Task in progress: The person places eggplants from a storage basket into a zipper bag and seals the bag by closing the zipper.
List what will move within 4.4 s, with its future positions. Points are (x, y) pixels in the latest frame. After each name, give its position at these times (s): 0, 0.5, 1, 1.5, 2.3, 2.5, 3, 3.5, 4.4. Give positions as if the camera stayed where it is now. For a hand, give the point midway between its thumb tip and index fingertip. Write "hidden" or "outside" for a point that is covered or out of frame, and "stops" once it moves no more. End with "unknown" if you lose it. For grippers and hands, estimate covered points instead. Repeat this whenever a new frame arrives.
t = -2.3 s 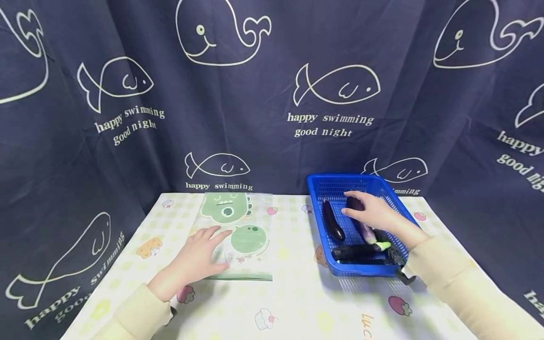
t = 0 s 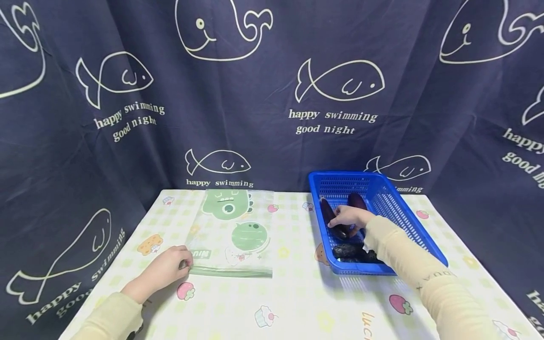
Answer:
slim dark eggplant: (331, 218) (335, 214) (335, 210) (336, 202) (323, 207) (320, 209) (304, 221) (290, 235) (269, 259)
left hand: (193, 269) (193, 267) (194, 266) (198, 265) (199, 260) (200, 259) (201, 256) (201, 253) (204, 252)
right hand: (337, 223) (339, 215) (341, 210) (340, 202) (327, 206) (324, 209) (309, 222) (297, 236) (275, 262)

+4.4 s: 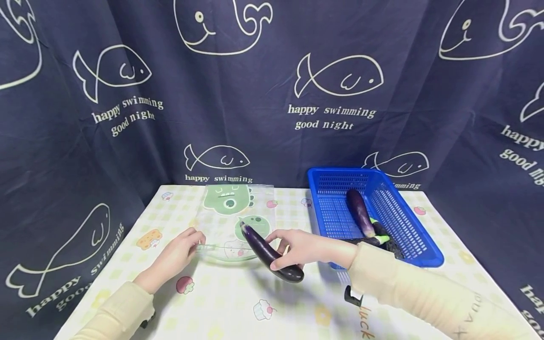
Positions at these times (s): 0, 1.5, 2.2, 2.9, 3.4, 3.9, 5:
slim dark eggplant: (268, 254) (260, 274) (259, 269) (257, 264) stops
clear zipper bag with green dinosaur print: (235, 222) (246, 221) stops
left hand: (203, 247) (217, 246) (219, 245) stops
right hand: (273, 257) (267, 279) (264, 273) (265, 269) (262, 268) (265, 273) (274, 279)

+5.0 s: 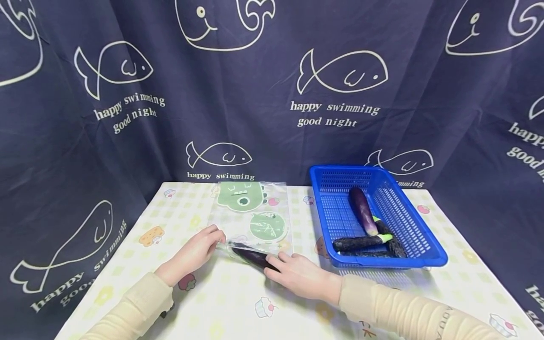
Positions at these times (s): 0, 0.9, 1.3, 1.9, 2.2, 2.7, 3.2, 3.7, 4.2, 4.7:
slim dark eggplant: (258, 259) (253, 254) (248, 251) (244, 247) stops
right hand: (276, 277) (269, 272) (265, 269) (259, 264) (259, 265) (263, 269) stops

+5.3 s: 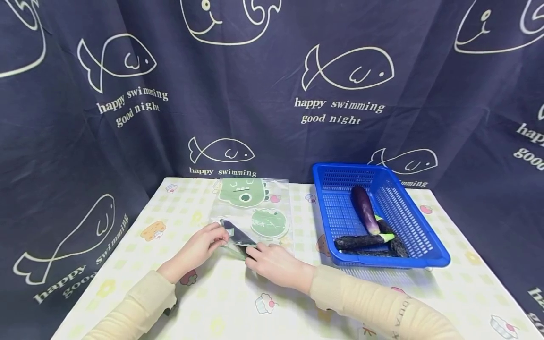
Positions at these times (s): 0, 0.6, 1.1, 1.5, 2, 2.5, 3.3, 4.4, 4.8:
slim dark eggplant: (241, 239) (239, 234) (236, 230) stops
right hand: (259, 266) (254, 260) (252, 254) (251, 254) (251, 253) (263, 246) (299, 223) (334, 191) (341, 186)

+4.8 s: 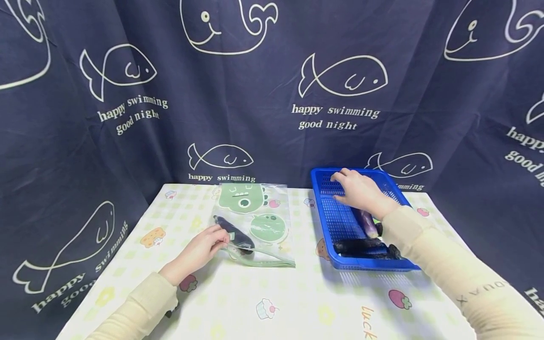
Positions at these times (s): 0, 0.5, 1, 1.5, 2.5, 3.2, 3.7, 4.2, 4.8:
thick purple eggplant with pale neck: (365, 216) (365, 216) (365, 216) (365, 216) (361, 210) (360, 210) (358, 207) (357, 203) (358, 197)
right hand: (339, 189) (349, 186) (352, 188) (361, 192) (365, 200) (365, 203) (363, 199) (361, 196) (361, 193)

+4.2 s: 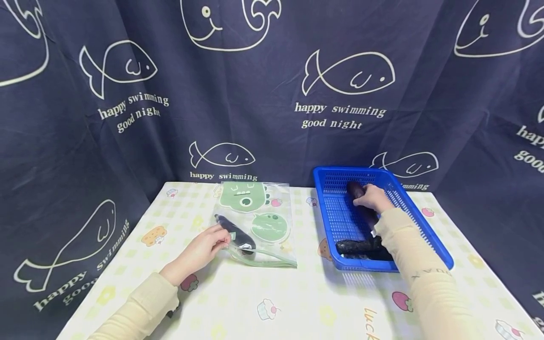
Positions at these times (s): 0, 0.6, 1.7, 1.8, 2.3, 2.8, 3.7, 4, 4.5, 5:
thick purple eggplant with pale neck: (363, 207) (365, 201) (364, 197) (363, 197) (353, 199) (341, 200) (322, 208) (315, 215) (303, 232) (291, 247)
right hand: (365, 196) (365, 193) (361, 188) (360, 188) (351, 188) (340, 186) (321, 193) (313, 201) (299, 219) (286, 236)

